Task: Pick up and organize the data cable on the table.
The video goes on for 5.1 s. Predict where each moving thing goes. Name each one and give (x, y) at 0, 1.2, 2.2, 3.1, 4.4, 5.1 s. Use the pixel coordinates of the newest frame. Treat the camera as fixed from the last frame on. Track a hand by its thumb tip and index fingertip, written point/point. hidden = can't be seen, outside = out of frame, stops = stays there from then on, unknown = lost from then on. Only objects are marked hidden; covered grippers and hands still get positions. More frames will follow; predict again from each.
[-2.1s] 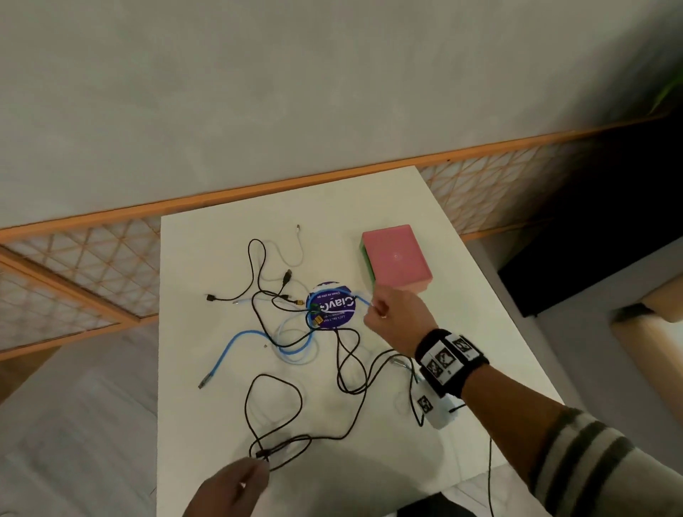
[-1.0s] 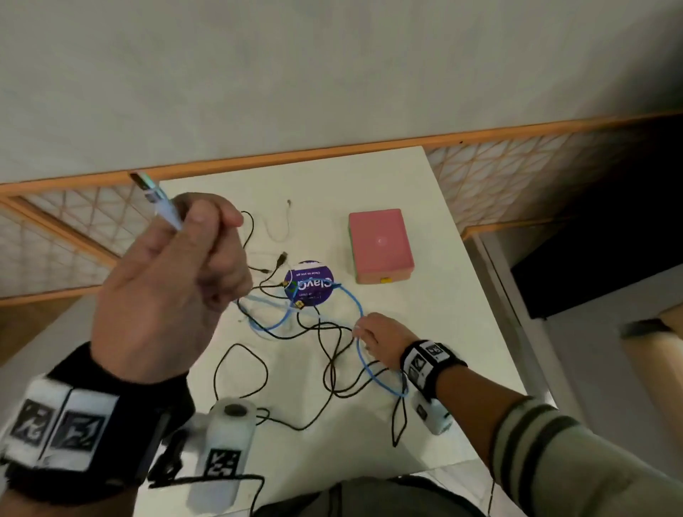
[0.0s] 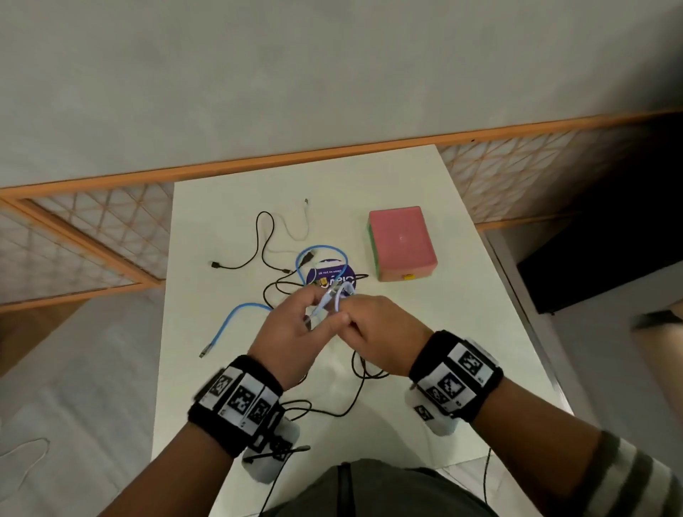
bunch of blue, white and black data cables: (326, 309) (324, 334) (329, 319) (265, 283) (312, 315) (304, 300)
left hand: (343, 315)/(341, 300) (299, 327)/(306, 341) (326, 287)/(347, 284) (210, 61)/(216, 167) (261, 232)/(280, 249) (274, 230)/(268, 245)
right hand: (337, 321)/(344, 329) (386, 312)/(375, 309) (340, 305)/(341, 322) (319, 224)/(320, 237) (323, 254)/(320, 256) (321, 200)/(324, 200)

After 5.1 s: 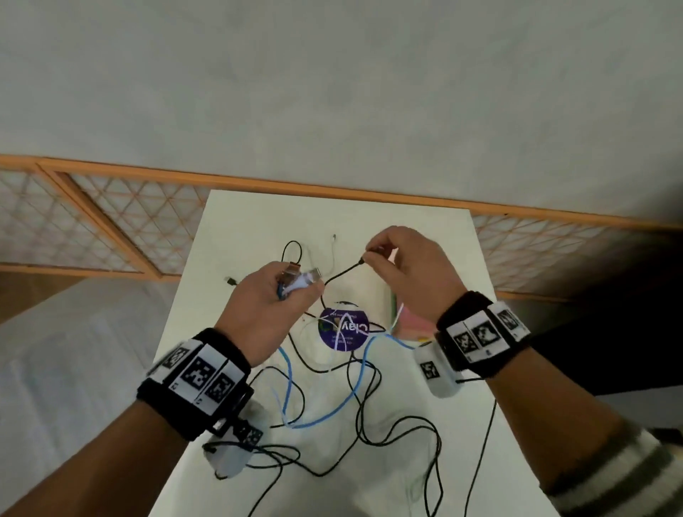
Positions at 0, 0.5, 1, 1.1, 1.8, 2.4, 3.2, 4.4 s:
bunch of blue, white and black data cables: (331, 357) (361, 350) (324, 303) (319, 302) (383, 371) (373, 369) (349, 337) (368, 379)
left hand: (319, 279)/(309, 292) (409, 194)/(408, 210) outside outside/(244, 1) (422, 270)/(401, 278) (385, 286)/(375, 304) (321, 198)/(328, 208) (376, 335)/(370, 358)
right hand: (368, 255)/(371, 255) (359, 281)/(354, 236) (367, 353)/(365, 372) (383, 362)/(381, 376) (369, 249)/(352, 263) (380, 262)/(395, 184) (398, 310)/(396, 322) (396, 292)/(359, 323)

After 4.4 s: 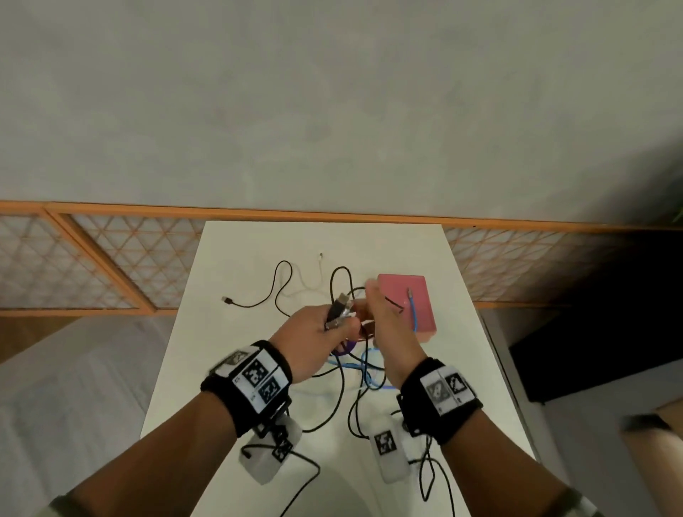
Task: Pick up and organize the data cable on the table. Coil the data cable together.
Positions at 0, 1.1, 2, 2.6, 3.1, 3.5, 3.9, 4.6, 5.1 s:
bunch of blue, white and black data cables: (352, 357) (348, 375) (350, 392) (350, 358) (341, 280) (337, 342) (343, 374) (357, 365) (347, 325)
left hand: (356, 319)/(352, 338) (333, 298)/(335, 318) (357, 352)/(345, 365) (402, 232)/(399, 263) (356, 115)/(355, 155) (360, 214)/(322, 239) (356, 270)/(322, 290) (373, 285)/(363, 311) (329, 194)/(347, 221)
right hand: (370, 283)/(342, 313) (396, 283)/(389, 294) (377, 293)/(365, 294) (343, 297)/(340, 308) (325, 360)/(335, 390) (351, 380)/(358, 356) (403, 338)/(410, 356) (367, 303)/(360, 308) (376, 343)/(378, 359)

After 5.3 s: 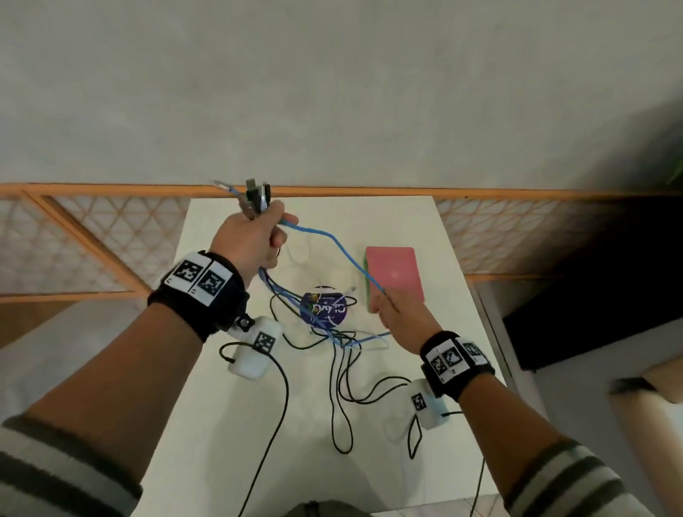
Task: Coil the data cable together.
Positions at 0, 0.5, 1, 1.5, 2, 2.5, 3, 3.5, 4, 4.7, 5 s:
bunch of blue, white and black data cables: (326, 314) (300, 336) (291, 341) (276, 337) (289, 319) (303, 251) (263, 262) (274, 267) (282, 283) (258, 234) (257, 264)
left hand: (276, 202)/(294, 223) (263, 226)/(260, 256) (269, 273)/(273, 302) (256, 305)/(255, 329) (272, 240)/(246, 266) (320, 164)/(318, 190) (247, 101)/(257, 143) (239, 118)/(259, 149) (290, 195)/(286, 196) (186, 44)/(194, 106) (238, 156)/(220, 161)
right hand: (377, 295)/(375, 314) (352, 381)/(370, 402) (343, 305)/(342, 312) (309, 291)/(310, 283) (290, 223)/(295, 222) (313, 174)/(305, 173) (318, 214)/(313, 221) (334, 203)/(328, 216) (334, 248)/(353, 265) (346, 304)/(351, 320) (349, 275)/(342, 295)

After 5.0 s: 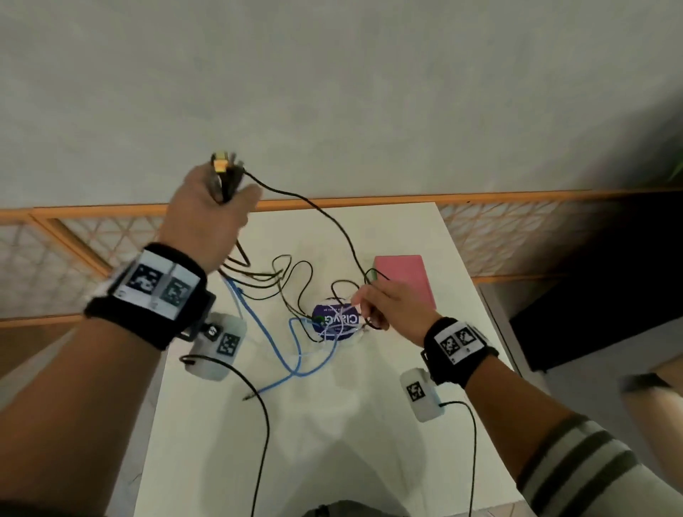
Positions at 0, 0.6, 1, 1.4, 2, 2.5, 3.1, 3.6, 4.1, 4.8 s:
bunch of blue, white and black data cables: (277, 282) (342, 290) (336, 298) (315, 319) (343, 303) (338, 307) (308, 305) (304, 306) (336, 329) (309, 349)
left hand: (260, 180)/(240, 184) (373, 293)/(340, 285) (335, 272)/(328, 284) (320, 286)/(284, 277) (354, 273)/(342, 301) (352, 269)/(353, 291) (288, 227)/(299, 242) (290, 230)/(297, 246) (350, 299)/(340, 313) (308, 376)/(301, 393)
right hand: (365, 288)/(359, 307) (371, 255)/(369, 267) (365, 284)/(371, 289) (399, 266)/(388, 272) (359, 268)/(367, 280) (346, 303)/(346, 292) (362, 328)/(371, 348) (397, 310)/(389, 329) (356, 297)/(352, 301) (433, 235)/(436, 222)

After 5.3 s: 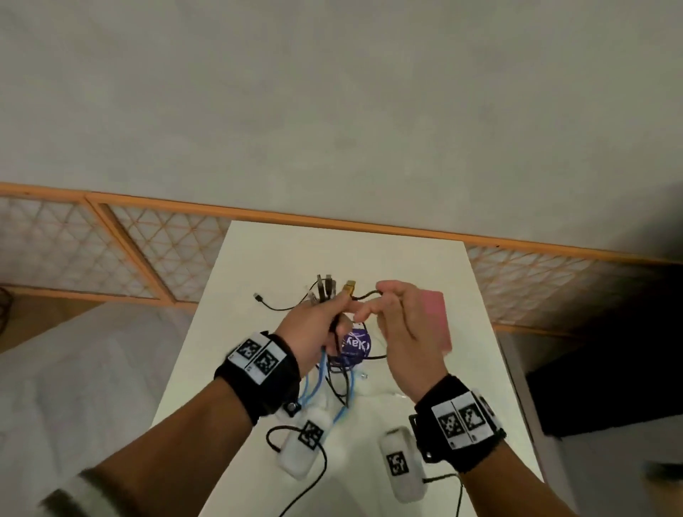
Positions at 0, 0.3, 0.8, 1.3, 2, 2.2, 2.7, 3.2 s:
bunch of blue, white and black data cables: (336, 346) (343, 341) (352, 333) (357, 277) (369, 261) (363, 269) (330, 317) (293, 328)
left hand: (345, 290)/(366, 313) (363, 298)/(373, 314) (376, 293)/(375, 310) (393, 155)/(386, 198) (350, 103)/(350, 127) (362, 120)/(366, 145) (357, 194)/(352, 233) (299, 210)/(298, 244)
right hand: (389, 295)/(377, 294) (369, 345)/(362, 350) (365, 304)/(365, 267) (346, 304)/(340, 314) (377, 317)/(368, 327) (367, 302)/(380, 319) (339, 433)/(353, 409) (376, 365)/(365, 367)

